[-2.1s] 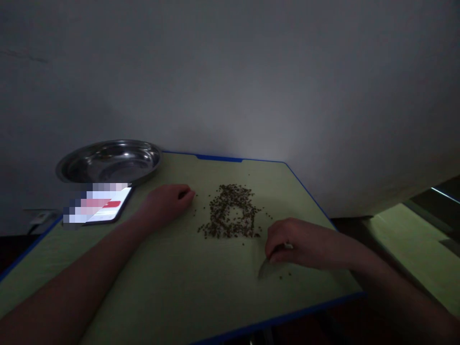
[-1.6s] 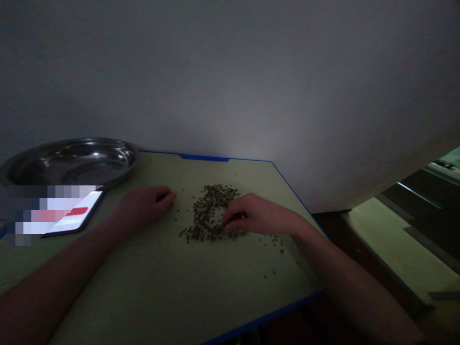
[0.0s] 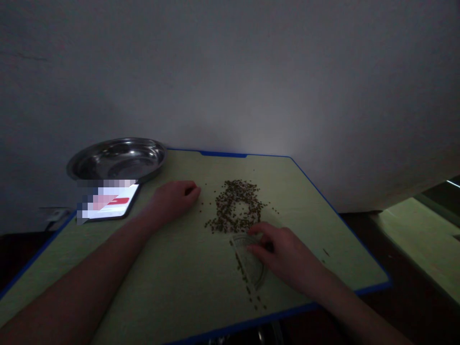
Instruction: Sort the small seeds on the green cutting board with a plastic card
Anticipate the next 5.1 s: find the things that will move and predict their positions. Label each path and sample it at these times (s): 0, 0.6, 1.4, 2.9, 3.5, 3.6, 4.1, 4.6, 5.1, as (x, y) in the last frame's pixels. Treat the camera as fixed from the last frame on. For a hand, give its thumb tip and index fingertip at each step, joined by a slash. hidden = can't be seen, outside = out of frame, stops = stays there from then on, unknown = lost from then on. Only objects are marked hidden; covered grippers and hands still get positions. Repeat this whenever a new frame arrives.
clear plastic protractor: (249, 259) (341, 238) (264, 272) (256, 237) (242, 239) (240, 242) (240, 233) (229, 243) (235, 281)
right hand: (252, 249)/(248, 238) (342, 231)/(337, 225) (267, 258)/(261, 250) (254, 230)/(251, 234) (241, 232)/(237, 236) (239, 234)/(235, 238) (238, 226)/(236, 231) (225, 235)/(223, 239) (229, 272)/(227, 273)

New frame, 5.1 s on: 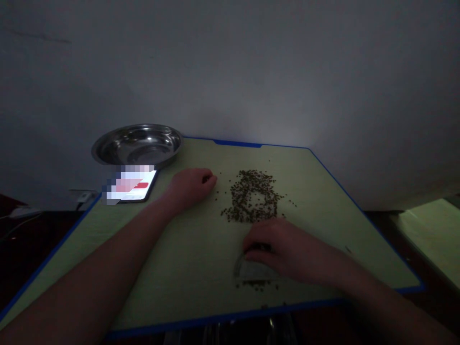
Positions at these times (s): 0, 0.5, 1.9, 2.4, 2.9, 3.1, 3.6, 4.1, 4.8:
clear plastic protractor: (252, 267) (260, 286) (278, 266) (292, 246) (280, 203) (253, 167) (230, 158) (232, 159) (223, 167)
left hand: (214, 179)/(209, 187) (214, 179)/(208, 187) (213, 179)/(209, 187) (212, 179)/(207, 188) (206, 171)/(201, 182) (202, 165)/(201, 174) (187, 167)/(202, 157) (193, 163)/(202, 158) (194, 164)/(203, 159)
right hand: (246, 258)/(243, 259) (246, 273)/(244, 273) (271, 257)/(272, 263) (290, 236)/(288, 242) (282, 195)/(274, 195) (256, 165)/(251, 164) (234, 156)/(228, 155) (236, 156)/(229, 156) (227, 163)/(222, 164)

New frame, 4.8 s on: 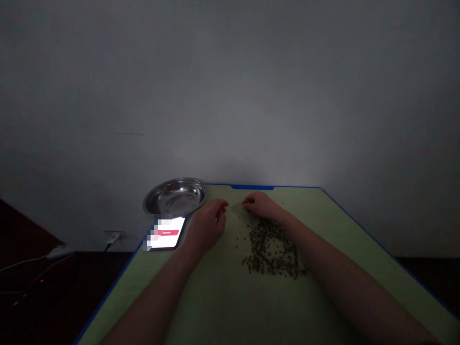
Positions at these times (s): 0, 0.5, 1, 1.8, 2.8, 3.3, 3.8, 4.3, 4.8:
clear plastic protractor: (243, 210) (233, 226) (228, 253) (234, 308) (227, 322) (227, 310) (247, 276) (250, 282) (247, 275)
right hand: (247, 206)/(242, 207) (232, 221)/(227, 221) (220, 244)/(217, 243) (227, 295)/(218, 298) (226, 308)/(217, 309) (231, 299)/(229, 299) (250, 266)/(254, 268) (255, 273)/(258, 274) (253, 267)/(256, 268)

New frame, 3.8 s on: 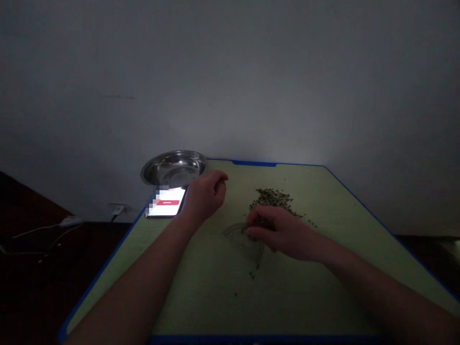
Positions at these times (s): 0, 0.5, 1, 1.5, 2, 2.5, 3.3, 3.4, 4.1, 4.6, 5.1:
clear plastic protractor: (244, 241) (248, 246) (244, 240) (250, 235) (250, 236) (246, 242) (244, 266) (245, 267) (248, 246) (250, 251) (237, 283)
right hand: (248, 232)/(252, 234) (252, 239)/(255, 240) (251, 233)/(254, 235) (254, 229)/(257, 230) (253, 232)/(256, 233) (251, 236)/(251, 238) (245, 259)/(242, 263) (245, 260)/(242, 264) (250, 238)/(248, 239) (251, 242)/(248, 245) (235, 274)/(231, 276)

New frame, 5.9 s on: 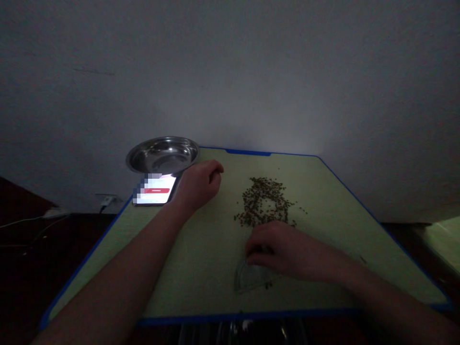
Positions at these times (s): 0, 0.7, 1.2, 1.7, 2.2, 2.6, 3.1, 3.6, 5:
clear plastic protractor: (252, 276) (258, 297) (273, 281) (283, 273) (287, 285) (312, 238) (241, 221) (255, 206) (301, 172)
left hand: (216, 175)/(223, 174) (217, 176)/(224, 176) (217, 177)/(224, 176) (218, 178)/(224, 177) (220, 180)/(225, 180) (220, 183)/(225, 184) (217, 181)/(222, 182) (216, 181)/(221, 182) (213, 183)/(220, 184)
right hand: (249, 261)/(245, 263) (250, 284)/(246, 285) (275, 268)/(274, 271) (278, 257)/(276, 261) (287, 273)/(285, 274) (310, 224)/(320, 238) (241, 217)/(251, 227) (257, 193)/(264, 202) (298, 165)/(298, 172)

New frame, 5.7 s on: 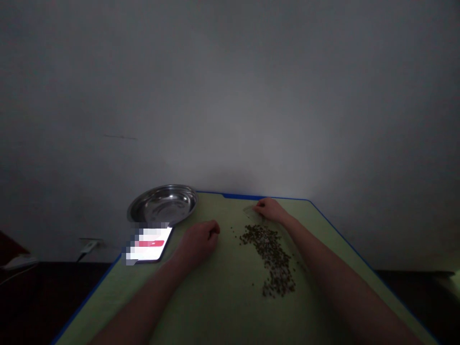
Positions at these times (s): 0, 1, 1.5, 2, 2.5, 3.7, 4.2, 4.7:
clear plastic protractor: (254, 213) (236, 263) (258, 307) (313, 283) (330, 316) outside outside outside
pile of small brown seeds: (272, 257) (268, 268) (267, 278) (276, 276) stops
right hand: (253, 209)/(254, 207) (232, 254)/(229, 254) (256, 292)/(254, 297) (307, 273)/(311, 284) (320, 295)/(326, 308) (306, 333)/outside outside (311, 342)/outside

